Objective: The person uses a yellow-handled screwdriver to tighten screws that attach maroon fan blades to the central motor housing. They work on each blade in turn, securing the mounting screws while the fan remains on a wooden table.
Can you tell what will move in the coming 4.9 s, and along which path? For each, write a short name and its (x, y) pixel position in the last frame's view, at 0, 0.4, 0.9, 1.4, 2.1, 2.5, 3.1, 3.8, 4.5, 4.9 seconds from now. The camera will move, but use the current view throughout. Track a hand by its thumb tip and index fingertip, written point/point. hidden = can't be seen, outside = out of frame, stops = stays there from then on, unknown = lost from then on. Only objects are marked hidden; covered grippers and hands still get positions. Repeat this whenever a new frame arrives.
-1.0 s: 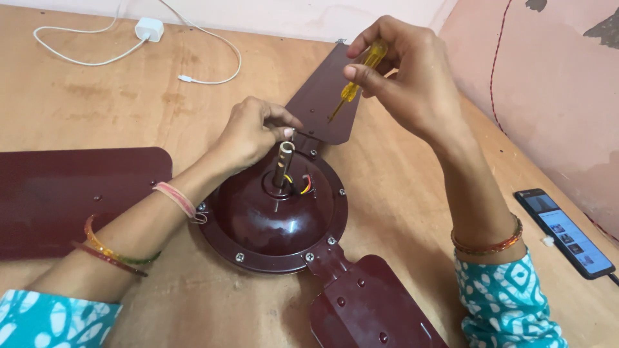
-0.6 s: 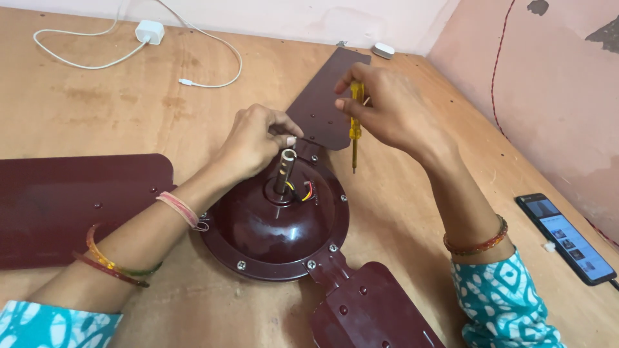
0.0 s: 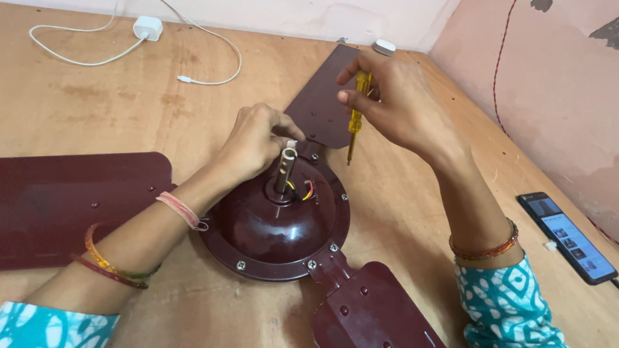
yellow-handled screwdriver: (356, 116) (334, 96) (325, 99) (323, 105) (320, 103) stops
left hand: (287, 141)/(297, 135) (290, 145)/(297, 133) (287, 143)/(296, 131) (286, 144)/(297, 131) (301, 142)/(301, 135) (303, 136)/(298, 129) (302, 136)/(297, 128) (299, 134)/(302, 127) (300, 133)/(301, 126) (299, 130)/(306, 122)
right hand: (341, 96)/(349, 82) (331, 81)/(338, 64) (325, 85)/(330, 70) (320, 91)/(324, 75) (312, 85)/(329, 75) (304, 87)/(333, 79) (327, 82)/(327, 64) (323, 77)/(324, 65) (321, 72)/(349, 73) (319, 81)/(330, 74)

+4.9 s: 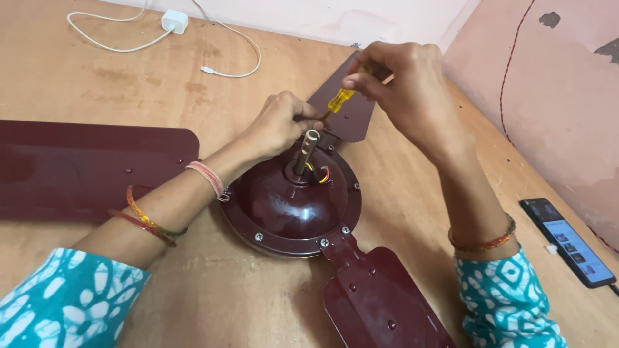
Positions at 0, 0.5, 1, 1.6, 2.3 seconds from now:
left hand: (318, 124)/(325, 117) (322, 128)/(323, 122) (320, 126)/(312, 130) (321, 129)/(312, 129) (320, 130)/(320, 122)
right hand: (346, 75)/(356, 70) (345, 62)/(358, 52) (354, 67)/(356, 49) (351, 73)/(350, 56) (331, 61)/(356, 67)

